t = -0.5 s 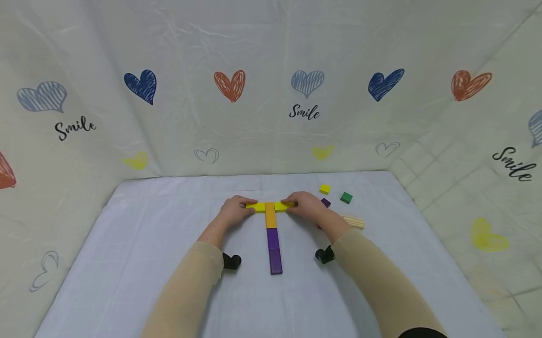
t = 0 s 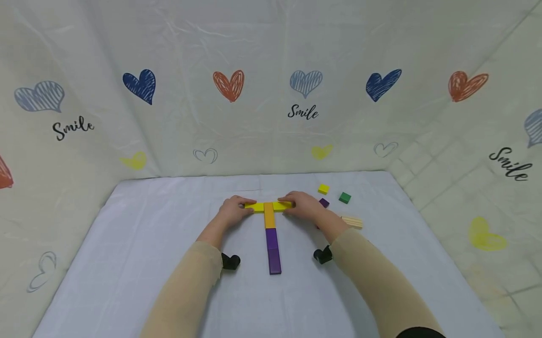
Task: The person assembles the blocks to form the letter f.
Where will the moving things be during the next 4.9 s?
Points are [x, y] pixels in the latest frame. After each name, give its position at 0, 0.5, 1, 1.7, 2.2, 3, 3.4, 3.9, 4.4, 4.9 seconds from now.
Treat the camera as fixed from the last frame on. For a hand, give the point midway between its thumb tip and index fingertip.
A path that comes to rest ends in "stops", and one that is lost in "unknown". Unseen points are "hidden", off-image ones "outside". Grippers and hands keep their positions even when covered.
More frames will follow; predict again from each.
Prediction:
long magenta block: [325, 227] [325, 227] [325, 227] [328, 226] [326, 226] [324, 225] [319, 216] [300, 200] [278, 192] [269, 190]
right hand: [288, 206] [296, 206] [322, 217] [331, 226] [329, 228] [326, 220] [323, 210] [307, 194] [285, 185] [276, 183]

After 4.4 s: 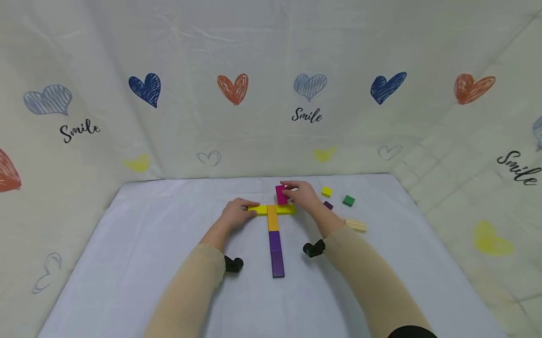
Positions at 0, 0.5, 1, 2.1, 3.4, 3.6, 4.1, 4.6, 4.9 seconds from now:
long magenta block: [281, 194] [273, 193] stops
right hand: [288, 188] [279, 186] [278, 189] [279, 194] [306, 202] [321, 209] [357, 220] stops

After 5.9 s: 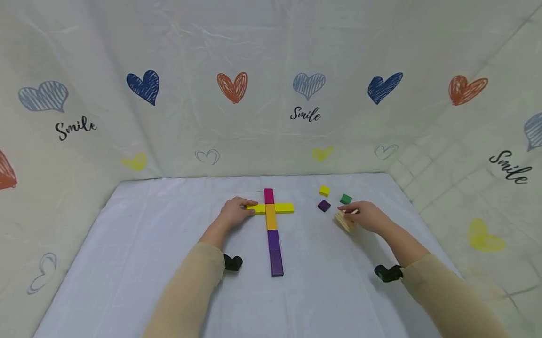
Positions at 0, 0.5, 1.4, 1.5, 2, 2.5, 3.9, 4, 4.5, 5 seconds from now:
natural wood block: [343, 222] [323, 200] [280, 178] [278, 178] [272, 179] stops
right hand: [348, 213] [331, 193] [289, 171] [287, 171] [283, 173] [282, 177] [284, 176] [285, 176] [298, 178] [325, 195]

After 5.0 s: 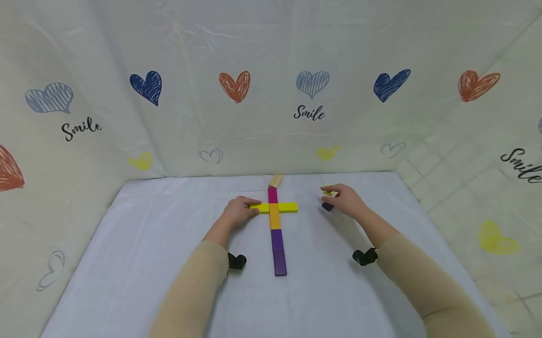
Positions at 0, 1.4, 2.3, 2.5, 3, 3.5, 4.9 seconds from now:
small dark purple block: [327, 206] [328, 206] [303, 184] [296, 181] [289, 178] stops
right hand: [329, 194] [336, 207] [310, 184] [304, 181] [296, 178] [295, 177] [307, 177]

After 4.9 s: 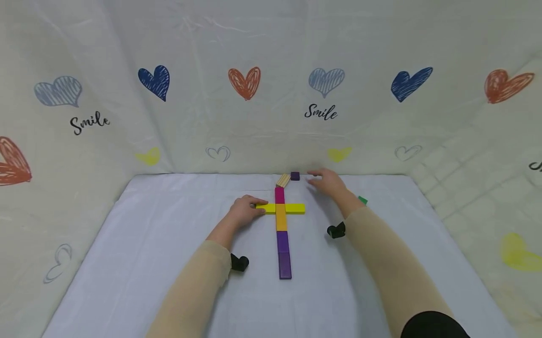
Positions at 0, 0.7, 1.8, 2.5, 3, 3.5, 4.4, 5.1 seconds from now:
small yellow block: hidden [337, 192] [328, 185] [310, 179] [305, 177] stops
right hand: [316, 178] [345, 188] [336, 185] [318, 180] [313, 178] [313, 178] [330, 182] [365, 197]

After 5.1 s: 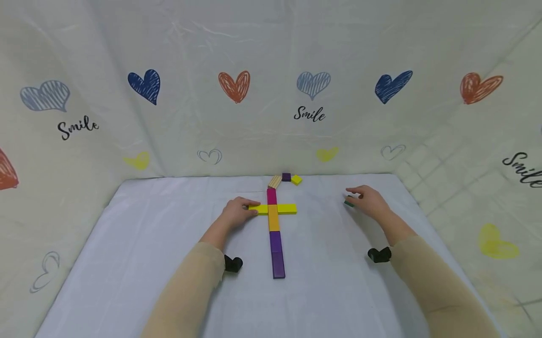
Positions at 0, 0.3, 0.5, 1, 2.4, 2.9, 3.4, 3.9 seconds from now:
small green block: [349, 203] [350, 200] [350, 200] [349, 200] [308, 190] [303, 187] stops
right hand: [354, 195] [358, 200] [357, 201] [357, 201] [317, 190] [311, 189] stops

